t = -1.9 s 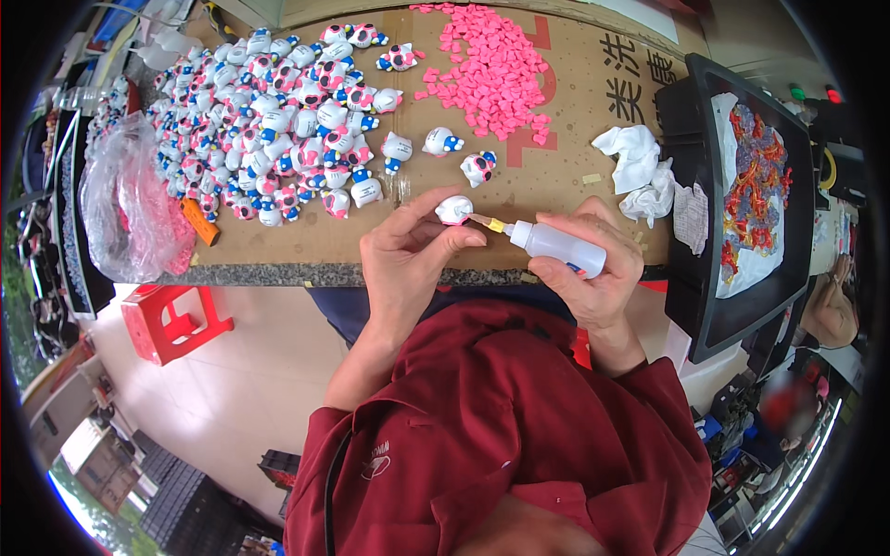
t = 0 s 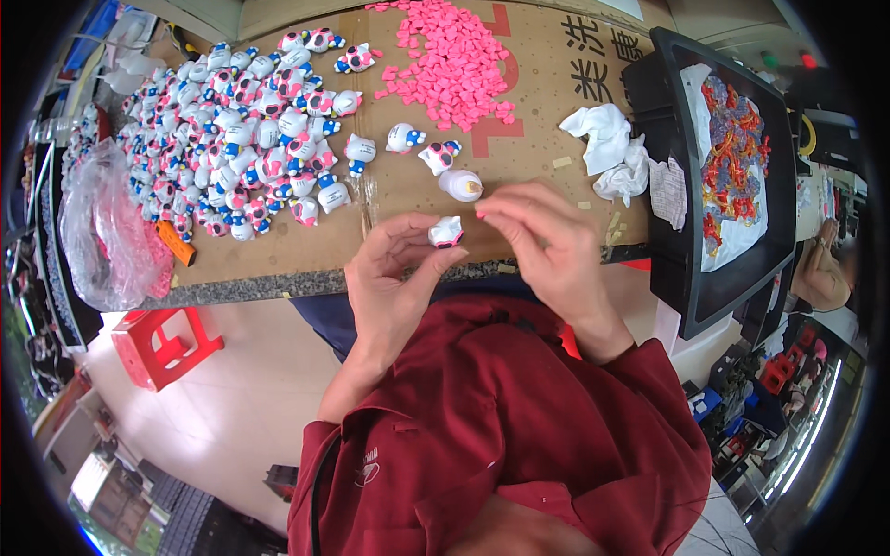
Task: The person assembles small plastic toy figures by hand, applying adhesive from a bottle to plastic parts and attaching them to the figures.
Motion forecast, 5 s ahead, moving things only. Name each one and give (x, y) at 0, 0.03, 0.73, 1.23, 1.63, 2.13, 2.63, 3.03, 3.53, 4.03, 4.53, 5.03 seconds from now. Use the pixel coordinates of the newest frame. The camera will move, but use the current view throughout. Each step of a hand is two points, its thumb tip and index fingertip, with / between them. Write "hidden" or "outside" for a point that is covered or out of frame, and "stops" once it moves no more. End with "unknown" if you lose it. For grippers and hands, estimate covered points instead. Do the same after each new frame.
glue bottle with yellow nozzle: (460, 185) (460, 185) (460, 185) (498, 185) (545, 201) (526, 229) (535, 223) (450, 172) stops
white cat toy figure: (445, 232) (446, 233) (455, 235) (411, 135) stops
white cat toy figure: (439, 156) (439, 156) (439, 156) (449, 154) (438, 187) (428, 201) (422, 197) (415, 215) (430, 226) (446, 233) (459, 239) hidden
small pink plastic bow: (480, 213) (475, 219) (467, 232) hidden hidden hidden hidden hidden hidden hidden hidden hidden
small pink plastic bow: hidden hidden hidden hidden hidden hidden hidden hidden (506, 127) (464, 220) (472, 235) hidden
left hand: (452, 249)/(431, 214) (454, 250)/(433, 216) (450, 247)/(447, 221) (450, 180)/(436, 151) (449, 197)/(427, 170) (442, 217)/(429, 181) (434, 213)/(420, 178) (428, 234)/(414, 194) (437, 241)/(418, 207) (457, 249)/(440, 214) (461, 251)/(460, 220) (310, 127)/(287, 98)
right hand: (501, 209)/(496, 194) (494, 219)/(489, 204) (473, 236)/(473, 225) (485, 200)/(497, 165) (516, 222)/(531, 178) (495, 248)/(510, 205) (507, 238)/(519, 198) (455, 194)/(461, 157) (514, 130)/(519, 122) (481, 227)/(481, 213) (478, 234)/(478, 225) (458, 200)/(469, 157)

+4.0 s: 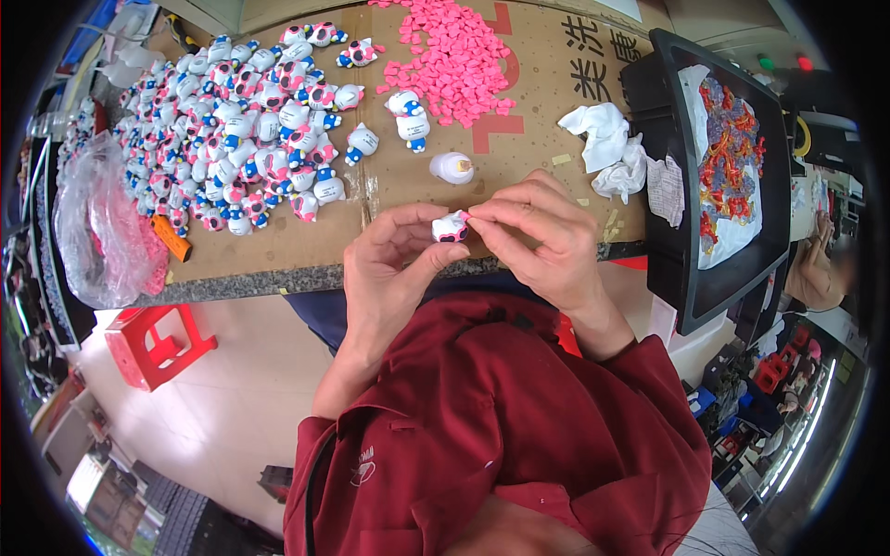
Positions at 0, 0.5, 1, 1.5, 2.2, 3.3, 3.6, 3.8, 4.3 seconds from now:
glue bottle with yellow nozzle: (452, 168) (452, 168) (452, 168) (468, 177) (462, 179) (488, 186) stops
pile of pink plastic bows: (452, 60) (452, 60) (452, 60) (452, 60) (452, 60) (452, 60) (462, 61) (462, 62) (478, 63)
left hand: (457, 245)/(440, 209) (460, 247)/(460, 216) (312, 120)/(290, 90) (384, 139)/(381, 115) (367, 67)/(363, 45) (375, 22)/(358, 33) (417, 24)/(403, 11) (421, 5)/(408, 1) (452, 8)/(442, 8)
right hand: (481, 222)/(482, 208) (478, 229)/(478, 220) (459, 196)/(470, 153) (461, 191)/(468, 162) (458, 192)/(465, 165) (481, 199)/(491, 169) stops

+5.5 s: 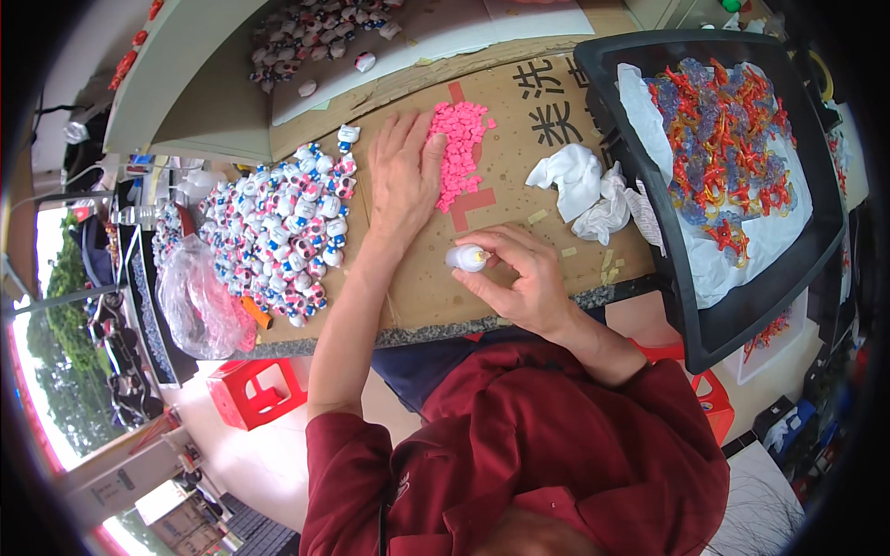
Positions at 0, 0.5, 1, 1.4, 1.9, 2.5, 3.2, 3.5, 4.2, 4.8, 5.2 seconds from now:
glue bottle with yellow nozzle: (467, 257) (471, 258) (476, 258) (478, 255) (479, 262) (474, 256) (477, 259) (476, 254) (483, 252) (489, 275) (510, 291)
white cat toy figure: hidden hidden hidden hidden hidden hidden hidden hidden (376, 216) (447, 289) (425, 285)
pile of pink plastic bows: (459, 150) (471, 186) stops
bunch of white cat toy figures: (320, 31) (320, 31) (320, 31) (320, 31) (357, 29) (401, 115) (397, 137) (400, 172) (383, 176) stops
bunch of white cat toy figures: hidden hidden hidden hidden hidden (294, 43) (337, 51) (398, 103) (371, 136) stops
left hand: (440, 137)/(432, 114) (474, 127)/(470, 107) (420, 159)/(419, 137) (312, 137)/(301, 129) outside (423, 122)/(401, 87) (359, 44)/(349, 36) (402, 106)/(392, 84) (382, 223)/(369, 202) (440, 292)/(450, 267) (436, 297)/(420, 266)
right hand: (465, 273)/(467, 242) (469, 272)/(473, 244) (471, 270)/(471, 243) (472, 267)/(471, 241) (472, 272)/(472, 245) (470, 267)/(471, 244) (473, 272)/(472, 246) (473, 267)/(472, 242) (474, 267)/(474, 239) (457, 293)/(458, 258) (489, 302)/(493, 265)

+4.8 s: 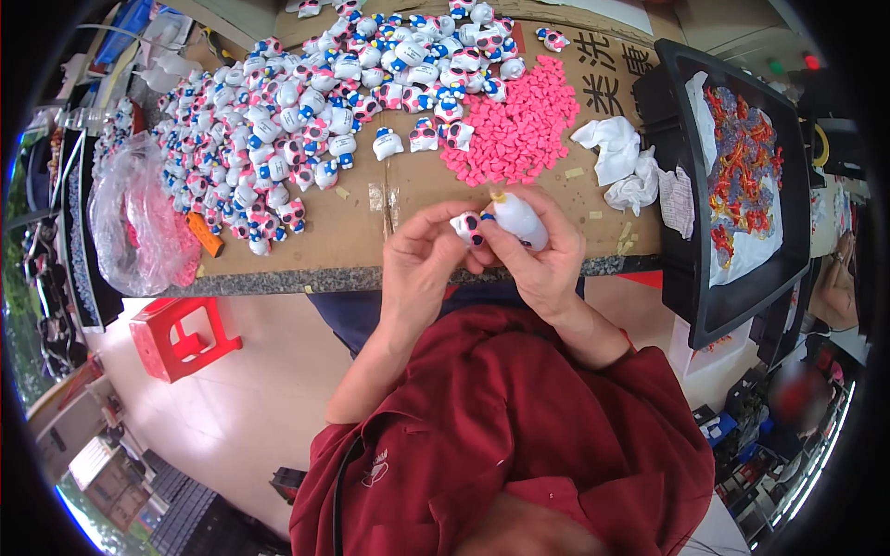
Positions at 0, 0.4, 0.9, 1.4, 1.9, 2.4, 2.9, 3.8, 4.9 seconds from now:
glue bottle with yellow nozzle: (519, 221) (544, 242) (534, 250) (534, 243) (490, 218) (449, 214) (449, 214) (449, 214) (530, 247)
white cat toy figure: (469, 229) (440, 221) (436, 218) (432, 216) (424, 245) (447, 262) (470, 253) (455, 258) (364, 161)
white cat toy figure: (387, 143) (387, 143) (387, 143) (387, 143) (387, 143) (387, 143) (387, 143) (387, 143) (428, 215)
small pink plastic bow: hidden hidden hidden hidden hidden (523, 186) (501, 249) hidden hidden
left hand: (463, 231)/(473, 206) (453, 237)/(439, 198) (447, 236)/(440, 197) (445, 235)/(435, 193) (434, 265)/(420, 227) (451, 281)/(442, 245) (473, 271)/(462, 241) (453, 274)/(452, 246) (425, 226)/(423, 196)
right hand: (480, 235)/(489, 196) (521, 250)/(530, 210) (502, 266)/(516, 218) (503, 257)/(515, 213) (481, 231)/(486, 192) (534, 196)/(538, 184) (512, 243)/(514, 231) (473, 266)/(480, 255) (497, 264)/(511, 216)

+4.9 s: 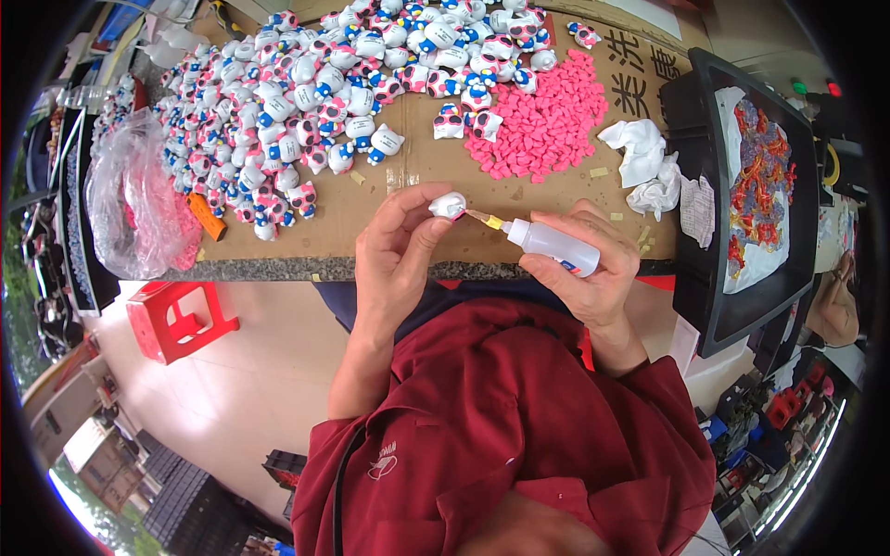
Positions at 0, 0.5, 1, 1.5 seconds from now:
glue bottle with yellow nozzle: (553, 246) (548, 242) (558, 225) (487, 199)
white cat toy figure: (448, 206) (447, 207) (443, 208) (439, 244)
left hand: (444, 217)/(443, 185) (444, 217)/(442, 184) (443, 223)/(438, 190) (437, 257)/(431, 224)
right hand: (518, 261)/(537, 212) (514, 257)/(532, 212) (524, 243)/(539, 202) (533, 204)/(545, 179)

